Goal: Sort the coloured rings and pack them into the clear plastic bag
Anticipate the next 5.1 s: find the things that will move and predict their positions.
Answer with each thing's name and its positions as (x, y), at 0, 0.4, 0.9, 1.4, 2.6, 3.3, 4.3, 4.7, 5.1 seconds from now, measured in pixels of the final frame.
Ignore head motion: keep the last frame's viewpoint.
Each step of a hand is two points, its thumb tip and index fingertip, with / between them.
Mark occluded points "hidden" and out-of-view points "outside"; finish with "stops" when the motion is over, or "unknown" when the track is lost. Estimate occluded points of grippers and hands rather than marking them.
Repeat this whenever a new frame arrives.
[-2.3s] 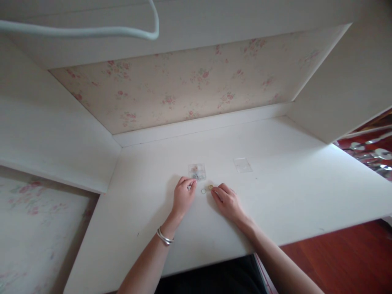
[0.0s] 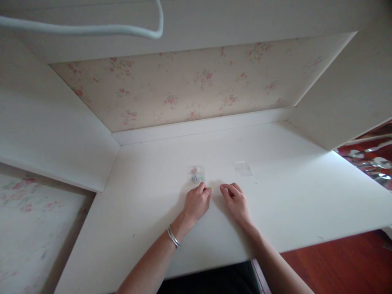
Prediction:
yellow ring: (210, 191) (210, 191) (210, 191) (208, 189) (200, 171) stops
yellow ring: hidden hidden hidden hidden (207, 191) hidden (210, 190) (207, 186) (198, 170)
left hand: (211, 193)/(213, 194) (212, 193)/(213, 193) (201, 172)/(202, 172) (195, 183)/(196, 182) (194, 198)/(198, 201) (211, 194)/(213, 193) (210, 191)/(211, 192) (205, 184)/(206, 185) (200, 169)/(200, 170)
right hand: (223, 188)/(220, 188) (223, 187)/(220, 187) (216, 194)/(211, 191) (213, 193)/(208, 191) (213, 178)/(210, 179) (222, 187)/(218, 186) (223, 186)/(219, 186) (217, 191)/(213, 189) (213, 193)/(209, 192)

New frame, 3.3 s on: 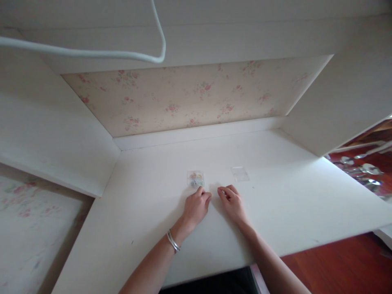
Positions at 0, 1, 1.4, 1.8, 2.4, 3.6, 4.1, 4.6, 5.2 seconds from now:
yellow ring: hidden (210, 195) (206, 191) (198, 175) hidden hidden hidden hidden hidden
orange thin ring: hidden hidden (209, 195) (209, 195) (209, 195) (209, 195) (209, 195) (209, 196) (200, 175)
left hand: (210, 198)/(212, 198) (210, 196)/(210, 197) (205, 188)/(205, 189) (199, 174)/(199, 174) (190, 187)/(191, 187) (189, 197)/(192, 199) (201, 202)/(203, 201) (209, 199)/(210, 201) (201, 175)/(202, 177)
right hand: (220, 191)/(217, 190) (222, 190)/(218, 190) (216, 195)/(212, 193) (212, 198)/(209, 197) (211, 198)/(209, 198) (203, 176)/(202, 177) (219, 187)/(217, 189) stops

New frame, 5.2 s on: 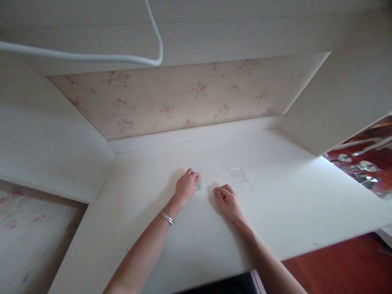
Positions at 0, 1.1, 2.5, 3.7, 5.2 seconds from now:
small clear plastic box: (197, 182) (197, 182) (193, 187) (193, 187) (197, 193)
clear plastic lid: (238, 176) (237, 176) (195, 187) (194, 186) (198, 192)
left hand: (198, 178)/(199, 180) (187, 194)/(190, 191) (193, 200)/(189, 178) (191, 197)/(190, 177) unknown
right hand: (216, 191)/(213, 192) (234, 182)/(237, 177) (203, 188)/(201, 185) (202, 191)/(200, 184) (208, 196)/(204, 190)

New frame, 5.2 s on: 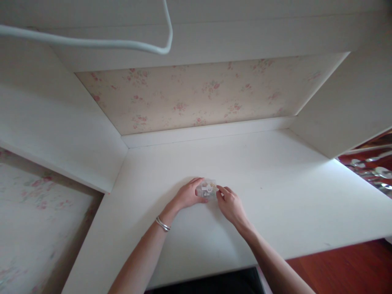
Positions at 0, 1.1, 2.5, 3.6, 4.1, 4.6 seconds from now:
small clear plastic box: (206, 189) (204, 189) (204, 188) (207, 184) (257, 167) (261, 167)
clear plastic lid: (208, 187) (206, 186) (205, 186) (207, 182) (257, 165) (261, 165)
right hand: (219, 191)/(215, 186) (215, 189)/(213, 182) (215, 199)/(208, 176) (215, 193)/(208, 174) (263, 169)/(251, 160) (270, 165)/(254, 157)

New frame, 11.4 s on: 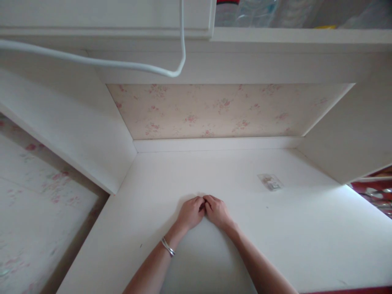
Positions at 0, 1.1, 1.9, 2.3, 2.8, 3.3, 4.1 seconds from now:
small clear plastic box: (270, 182) (270, 182) (272, 181) (264, 182) (202, 208) (196, 214) (192, 208)
clear plastic lid: (270, 180) (270, 180) (272, 179) (264, 181) (203, 206) (196, 212) (197, 204)
left hand: (203, 207)/(205, 205) (203, 206)/(202, 209) (202, 207)/(202, 210) (204, 209)/(204, 209) (213, 226)/(200, 195) (208, 224)/(197, 199) (198, 220)/(190, 198)
right hand: (207, 202)/(202, 203) (215, 214)/(209, 214) (264, 180)/(273, 174) (257, 182)/(265, 175) (208, 207)/(204, 198) (203, 211)/(199, 203) (206, 200)/(200, 197)

